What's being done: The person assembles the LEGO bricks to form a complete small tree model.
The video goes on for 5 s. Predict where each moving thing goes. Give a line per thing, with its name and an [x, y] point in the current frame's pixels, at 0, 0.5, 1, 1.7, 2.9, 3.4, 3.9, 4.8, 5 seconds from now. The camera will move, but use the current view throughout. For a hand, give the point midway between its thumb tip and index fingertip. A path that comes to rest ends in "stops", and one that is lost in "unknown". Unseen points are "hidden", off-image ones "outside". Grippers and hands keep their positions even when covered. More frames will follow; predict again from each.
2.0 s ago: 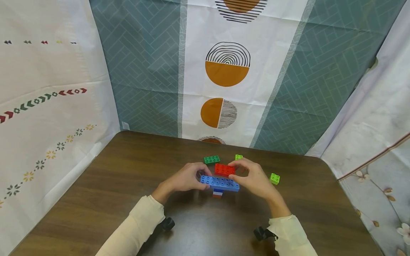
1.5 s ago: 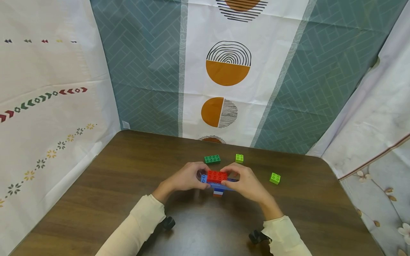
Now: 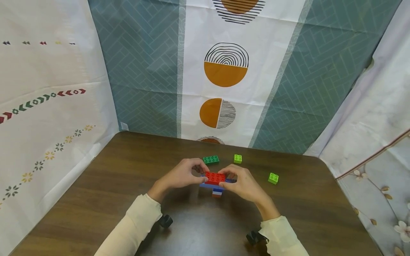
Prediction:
small lime green LEGO brick: [274, 178] [274, 178] [274, 178] [274, 178] [274, 178] [274, 178] [274, 178] [263, 172] [256, 170]
right hand: [217, 180] [217, 180] [217, 180] [217, 180] [262, 168] [273, 174] [273, 179] [263, 172] [257, 171]

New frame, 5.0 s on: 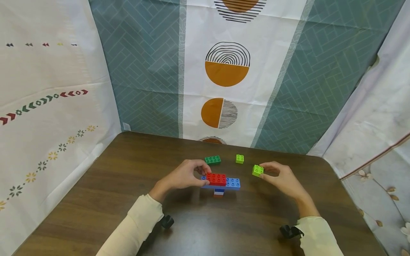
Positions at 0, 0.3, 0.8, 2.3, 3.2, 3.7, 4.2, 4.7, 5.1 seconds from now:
small lime green LEGO brick: [258, 171] [249, 171] [233, 178] [232, 179] [231, 180] [232, 180] stops
left hand: [207, 179] [207, 179] [207, 179] [208, 179] [208, 179] [209, 179] [206, 169] [208, 157] [209, 156]
right hand: [259, 171] [249, 172] [233, 178] [229, 180] [229, 181] [230, 181] stops

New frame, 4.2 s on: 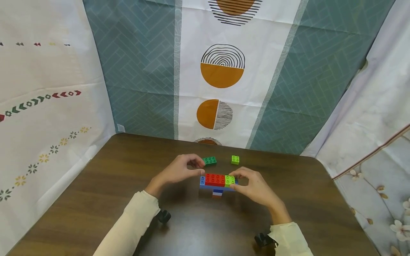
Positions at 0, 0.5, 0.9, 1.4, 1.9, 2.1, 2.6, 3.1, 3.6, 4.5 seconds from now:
dark green LEGO brick: [209, 161] [209, 161] [209, 161] [209, 161] [208, 161] [208, 162] [203, 162] [209, 161] [219, 174] [220, 176]
left hand: [202, 170] [203, 158] [204, 157] [205, 159] [204, 162] [204, 163] [199, 163] [203, 163] [213, 175] [215, 177]

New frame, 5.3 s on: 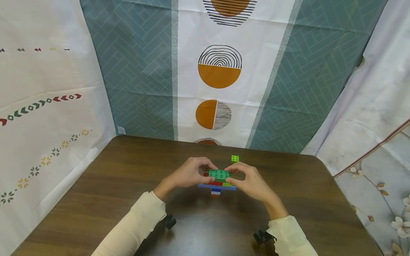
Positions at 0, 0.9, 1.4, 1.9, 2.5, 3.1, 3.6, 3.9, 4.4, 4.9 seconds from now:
right hand: [224, 177] [223, 177] [223, 177] [223, 177] [229, 168] [237, 155] [237, 157] [237, 157] stops

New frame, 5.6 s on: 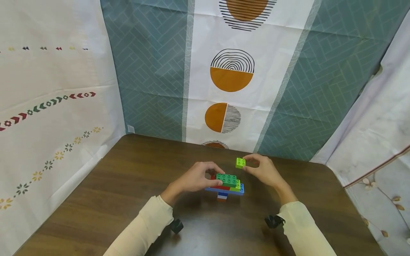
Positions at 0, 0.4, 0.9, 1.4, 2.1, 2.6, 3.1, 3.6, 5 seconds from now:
long blue LEGO brick with stacked trunk: [224, 191] [223, 191] [223, 191] [224, 191] [224, 191] [224, 192] [224, 191] [224, 190] [226, 180]
red LEGO brick: [220, 186] [221, 187] [221, 187] [221, 187] [221, 187] [221, 187] [221, 187] [221, 185] [225, 172]
small lime green LEGO brick: [236, 186] [236, 186] [236, 188] [235, 189] [235, 189] [235, 188] [235, 189] [235, 187] [234, 173]
dark green LEGO brick: [226, 180] [226, 180] [226, 181] [226, 181] [226, 183] [226, 182] [226, 182] [226, 181] [227, 166]
small lime green LEGO brick: [240, 163] [237, 166] [230, 173] [227, 175] [228, 175] [228, 175] [228, 175] [228, 173] [228, 160]
left hand: [221, 180] [221, 180] [221, 180] [221, 179] [224, 176] [223, 177] [223, 177] [223, 175] [222, 164]
right hand: [242, 163] [238, 168] [231, 175] [228, 178] [228, 178] [228, 178] [228, 178] [228, 176] [230, 165]

